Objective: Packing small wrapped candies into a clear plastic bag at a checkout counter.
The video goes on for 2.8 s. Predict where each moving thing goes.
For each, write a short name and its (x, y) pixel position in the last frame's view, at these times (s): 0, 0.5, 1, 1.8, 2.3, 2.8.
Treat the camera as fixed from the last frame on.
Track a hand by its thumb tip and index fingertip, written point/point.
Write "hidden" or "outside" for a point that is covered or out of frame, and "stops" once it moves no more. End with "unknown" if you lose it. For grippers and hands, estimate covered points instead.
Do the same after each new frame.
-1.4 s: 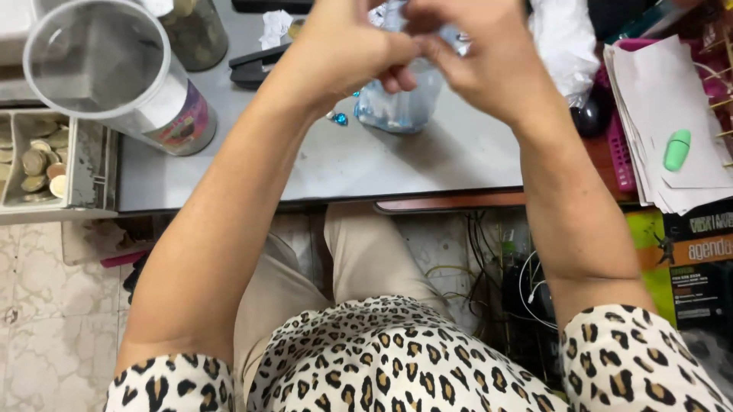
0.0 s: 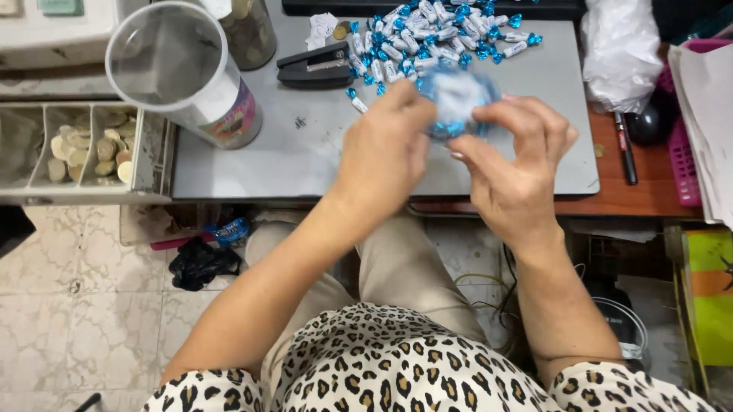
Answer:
clear plastic bag of blue-and-white candies: (457, 101) (397, 75) (429, 36) (515, 11) hidden hidden
left hand: (433, 130)/(428, 130) (386, 55)/(397, 17) (411, 47)/(403, 45) (495, 37)/(494, 27) unknown
right hand: (457, 142)/(450, 145) (409, 58)/(434, 38) (422, 37)/(442, 8) outside outside outside

